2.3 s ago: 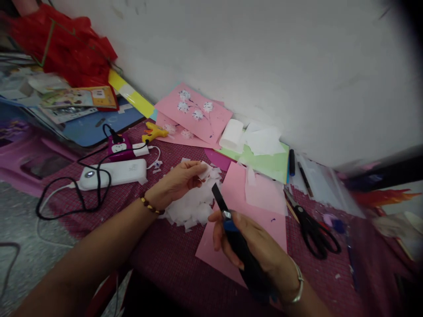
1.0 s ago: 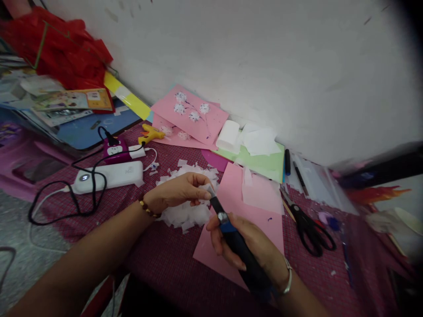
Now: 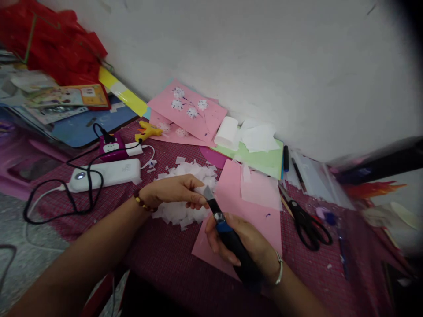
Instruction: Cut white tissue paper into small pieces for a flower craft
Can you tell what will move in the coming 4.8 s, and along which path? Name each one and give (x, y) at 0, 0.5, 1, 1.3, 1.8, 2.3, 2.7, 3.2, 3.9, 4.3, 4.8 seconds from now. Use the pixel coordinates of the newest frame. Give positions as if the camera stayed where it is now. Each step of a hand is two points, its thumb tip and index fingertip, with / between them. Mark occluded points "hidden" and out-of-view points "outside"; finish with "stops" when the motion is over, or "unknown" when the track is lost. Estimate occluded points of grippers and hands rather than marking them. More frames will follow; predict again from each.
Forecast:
blue and black utility knife: (231, 240) (230, 243) (233, 247) (234, 247) (233, 247) (237, 243) (242, 231) (271, 246) (284, 245) (305, 247) (271, 263)
small white tissue piece: (205, 192) (204, 201) (201, 207) (199, 206) (202, 211) (193, 204) hidden hidden hidden hidden hidden
white tissue strip: (246, 173) (246, 173) (246, 173) (246, 173) (246, 173) (246, 173) (246, 173) (246, 173) (252, 162) (253, 168) (215, 236)
left hand: (209, 208)/(205, 210) (208, 217)/(202, 222) (203, 222)/(200, 227) (199, 217)/(196, 223) (206, 230)/(199, 231) (190, 218)/(187, 222) (165, 134)/(161, 152) (219, 167)/(206, 189) (251, 158)/(250, 162) (251, 165)/(249, 174) (218, 247)/(231, 235)
right hand: (224, 212)/(206, 233) (221, 215)/(202, 235) (221, 217)/(205, 242) (222, 218)/(207, 242) (221, 218)/(205, 244) (224, 214)/(209, 238) (232, 203)/(217, 217) (268, 253)/(259, 235) (286, 251)/(275, 241) (301, 251)/(288, 232) (248, 246)/(237, 227)

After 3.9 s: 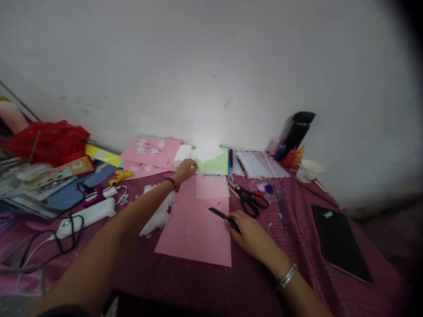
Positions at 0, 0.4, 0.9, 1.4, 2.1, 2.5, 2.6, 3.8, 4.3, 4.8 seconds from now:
blue and black utility knife: (231, 222) (237, 217) (180, 233) (177, 216) (187, 208) (186, 208) (185, 208) (178, 216) (178, 210) (176, 212)
white tissue strip: (198, 170) (179, 173) (152, 221) (173, 228) (175, 215) (178, 220) (178, 220) (173, 225) (171, 216) (174, 223)
left hand: (197, 168)/(196, 170) (177, 171)/(177, 177) (152, 226)/(163, 217) (175, 215)/(172, 216) (170, 204)/(172, 211) (179, 222)/(177, 231) (176, 228)/(181, 232) (173, 230)/(171, 235) (173, 221)/(174, 227) (177, 223)/(174, 233)
right hand: (231, 225)/(225, 222) (234, 219)/(230, 211) (173, 220)/(175, 214) (174, 225)/(177, 203) (185, 216)/(185, 208) (186, 215)/(186, 211) (186, 214)/(187, 212) (186, 224)/(177, 221) (182, 217)/(179, 215) (178, 220)/(179, 218)

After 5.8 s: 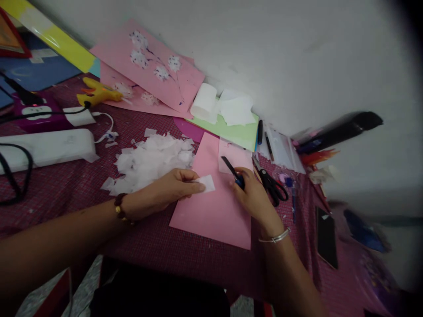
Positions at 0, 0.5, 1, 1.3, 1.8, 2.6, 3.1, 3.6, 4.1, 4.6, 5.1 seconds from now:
blue and black utility knife: (238, 179) (236, 189) (259, 194) (291, 232) (293, 229) (297, 219) stops
black-handled scissors: (269, 182) (269, 182) (269, 182) (269, 182) (268, 183) (209, 184) (205, 178) (205, 179) (202, 178) (198, 183) (202, 185)
white tissue strip: (205, 184) (202, 175) (199, 172) (197, 172) (169, 145) (160, 142) (162, 140) (161, 140) (166, 141) (179, 149) (173, 146)
left hand: (207, 188)/(196, 194) (204, 183)/(196, 187) (201, 177)/(191, 185) (201, 175)/(190, 185) (172, 149)/(165, 157) (159, 136)/(157, 142) (160, 136)/(156, 143) (160, 136)/(156, 143) (164, 140)/(164, 148) (177, 157)/(172, 167) (167, 153)/(161, 158)
right hand: (229, 182)/(231, 171) (241, 178)/(239, 173) (256, 201)/(256, 186) (292, 235)/(293, 225) (271, 190)/(267, 178) (232, 190)/(208, 187) (227, 189)/(202, 192) (227, 189)/(203, 191) (228, 187)/(204, 188) (228, 189)/(198, 186) (222, 185)/(200, 184)

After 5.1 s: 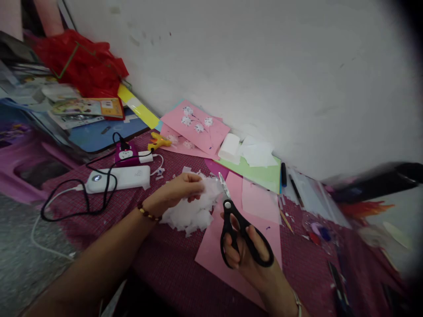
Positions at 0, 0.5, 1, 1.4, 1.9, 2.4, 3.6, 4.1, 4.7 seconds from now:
black-handled scissors: (237, 221) (230, 225) (231, 221) (232, 220) (230, 221) (232, 220) (227, 223) (225, 221) (231, 217)
white tissue strip: (208, 184) (202, 178) (206, 183) (198, 183) (204, 181) (204, 182) (203, 179) (205, 179) (206, 168)
left hand: (204, 189)/(199, 193) (202, 181)/(198, 185) (208, 191)/(202, 195) (203, 187)/(198, 191) (207, 184)/(200, 187) (206, 185)/(200, 191) (204, 181)/(198, 178) (208, 186)/(202, 184) (204, 174)/(198, 170)
right hand: (249, 224)/(228, 220) (235, 236)/(218, 234) (229, 232)/(219, 236) (231, 227)/(220, 226) (234, 233)/(218, 231) (231, 226)/(223, 239) (229, 235)/(216, 237) (223, 231)/(216, 236) (238, 228)/(216, 220)

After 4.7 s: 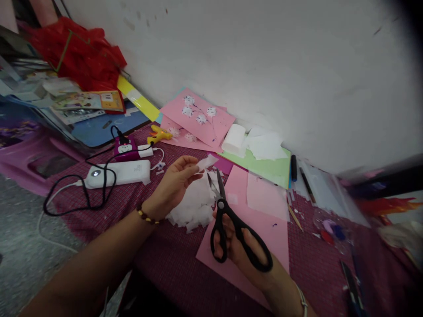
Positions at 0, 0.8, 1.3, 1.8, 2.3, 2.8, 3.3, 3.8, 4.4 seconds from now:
black-handled scissors: (231, 220) (239, 221) (226, 221) (225, 224) (226, 223) (226, 222) (226, 222) (233, 221) (238, 241)
white tissue strip: (207, 162) (203, 173) (194, 170) (199, 163) (203, 172) (204, 173) (203, 173) hidden hidden
left hand: (204, 169)/(198, 165) (203, 175)/(199, 177) (192, 172)/(193, 176) (198, 164)/(196, 162) (205, 178)/(205, 165) (210, 182)/(209, 170) (206, 178)/(206, 167) (173, 153)/(174, 147) (206, 190)/(205, 187)
right hand: (241, 227)/(218, 218) (249, 223)/(228, 217) (234, 217)/(217, 222) (228, 235)/(216, 225) (227, 233)/(217, 227) (226, 231)/(217, 234) (231, 229)/(216, 228) (250, 221)/(219, 216) (270, 249)/(225, 231)

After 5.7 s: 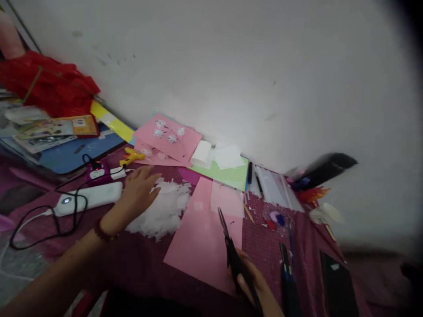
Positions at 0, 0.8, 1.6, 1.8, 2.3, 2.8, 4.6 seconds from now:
black-handled scissors: (233, 255) (268, 250) (264, 265) (268, 273) (270, 287) (270, 287) outside
white tissue sheet: (227, 199) (227, 199) (213, 249) (211, 249) (216, 244) (213, 242) (212, 250)
left hand: (162, 187)/(165, 180) (213, 210)/(215, 213) (186, 276)/(194, 278) (186, 254)/(185, 255) (208, 281)/(216, 266) (223, 288)/(220, 288) (203, 301)/(208, 284)
right hand: (237, 273)/(228, 250) (268, 252)/(256, 248) (264, 282)/(269, 265) (265, 285)/(270, 266) (270, 305)/(266, 278) (275, 305)/(263, 282) outside

